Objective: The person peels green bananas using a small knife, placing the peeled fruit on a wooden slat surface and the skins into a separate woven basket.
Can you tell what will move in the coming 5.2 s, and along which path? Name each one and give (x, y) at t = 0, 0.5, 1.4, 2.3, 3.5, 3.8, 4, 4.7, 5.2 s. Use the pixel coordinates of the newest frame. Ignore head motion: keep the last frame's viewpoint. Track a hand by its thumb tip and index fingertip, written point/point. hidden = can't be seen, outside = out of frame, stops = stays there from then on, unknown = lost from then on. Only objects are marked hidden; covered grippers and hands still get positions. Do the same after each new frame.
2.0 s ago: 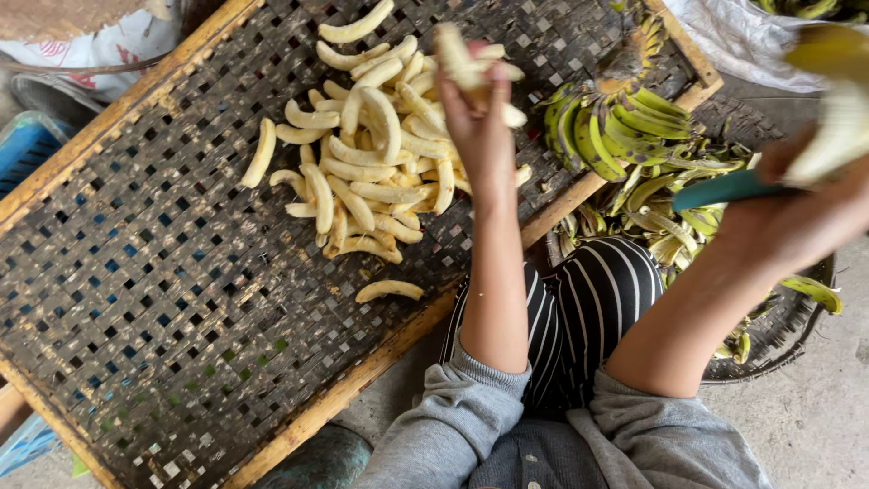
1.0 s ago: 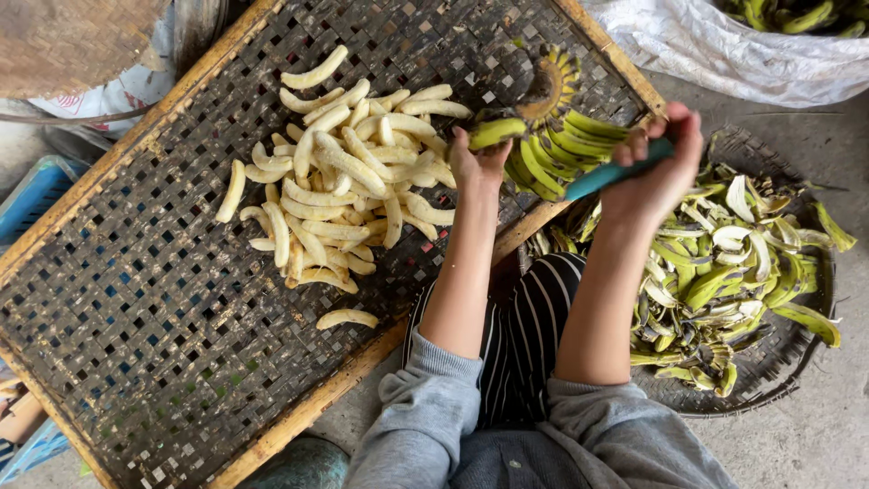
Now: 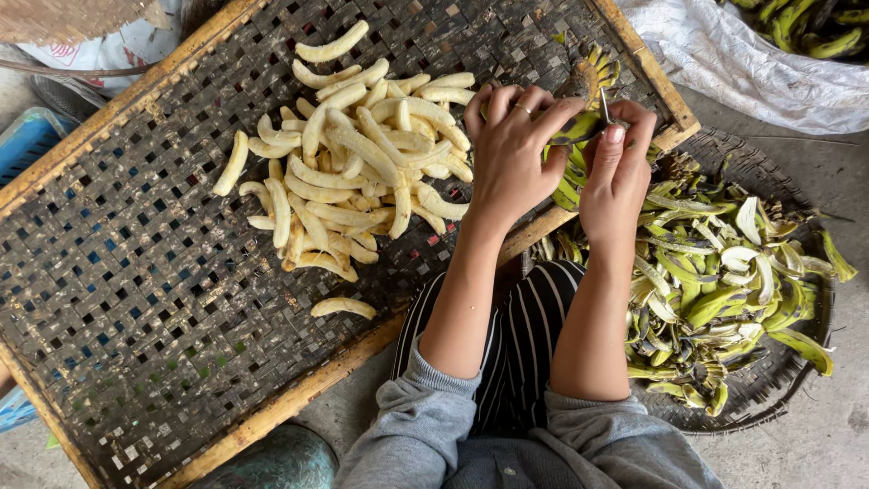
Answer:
knife with teal handle: (604, 120) (637, 191) (623, 197) (762, 245) (770, 246) (750, 256) (659, 189) (772, 250) (749, 212)
small banana: (577, 129) (585, 156) (597, 146) (479, 119) (588, 207) (595, 173) (604, 170) (507, 117) (416, 127)
left hand: (555, 143)/(577, 104) (585, 176)/(589, 143) (582, 149)/(592, 125) (450, 103)/(455, 81) (597, 238)/(612, 174) (602, 205)/(610, 160) (607, 204)/(617, 167) (481, 105)/(490, 90) (571, 180)/(589, 165)
right hand: (619, 123)/(610, 114) (685, 153)/(635, 156) (587, 162)/(623, 129) (742, 180)/(805, 193) (849, 212)/(812, 212) (809, 202)/(792, 205) (620, 168)/(632, 158) (829, 210)/(809, 205) (747, 160)/(761, 166)

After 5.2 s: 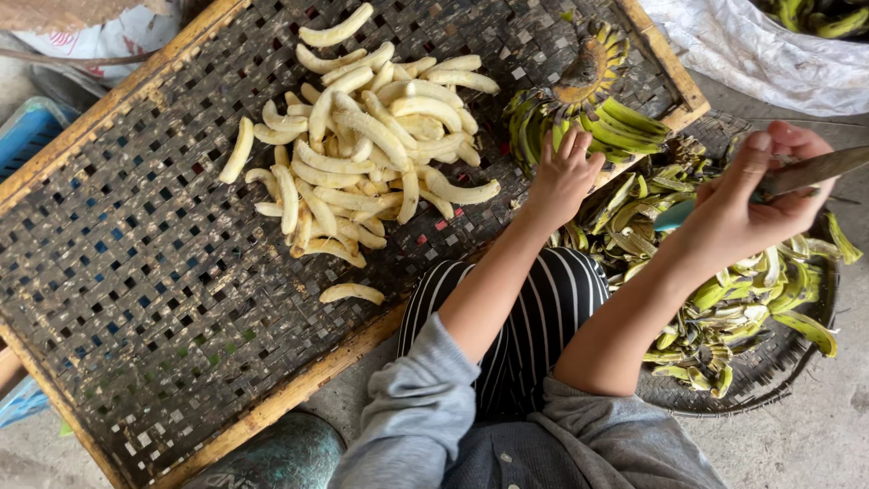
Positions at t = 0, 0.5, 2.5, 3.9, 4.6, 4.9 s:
knife with teal handle: (763, 187) (748, 174) (835, 298) (621, 128) (624, 139) (622, 130)
small banana: hidden (521, 120) (530, 100) (549, 123) (590, 93) (577, 108)
left hand: (578, 165)/(596, 150) (501, 92)/(510, 95) (499, 85)/(514, 76) (550, 147)/(556, 115) (588, 115)/(587, 99) (556, 93)/(584, 103)
right hand: (762, 134)/(775, 141) (751, 130)/(750, 135) outside (629, 137)/(627, 122) (591, 119)/(602, 122) (611, 108)/(607, 112)

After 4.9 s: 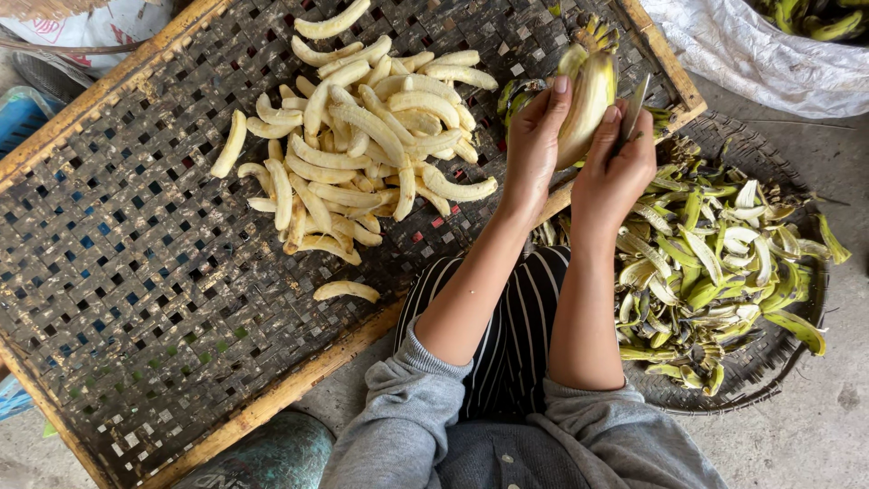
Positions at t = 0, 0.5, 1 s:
knife with teal handle: (627, 129) (633, 142) (709, 206)
small banana: (581, 106) (592, 108) (492, 68)
wide banana peel: hidden (621, 91) (786, 155)
left hand: (561, 90)/(587, 101) (610, 121)/(596, 92) (474, 63)/(500, 44)
right hand: (617, 106)/(612, 110) (627, 116)/(614, 118) (780, 145)/(773, 105)

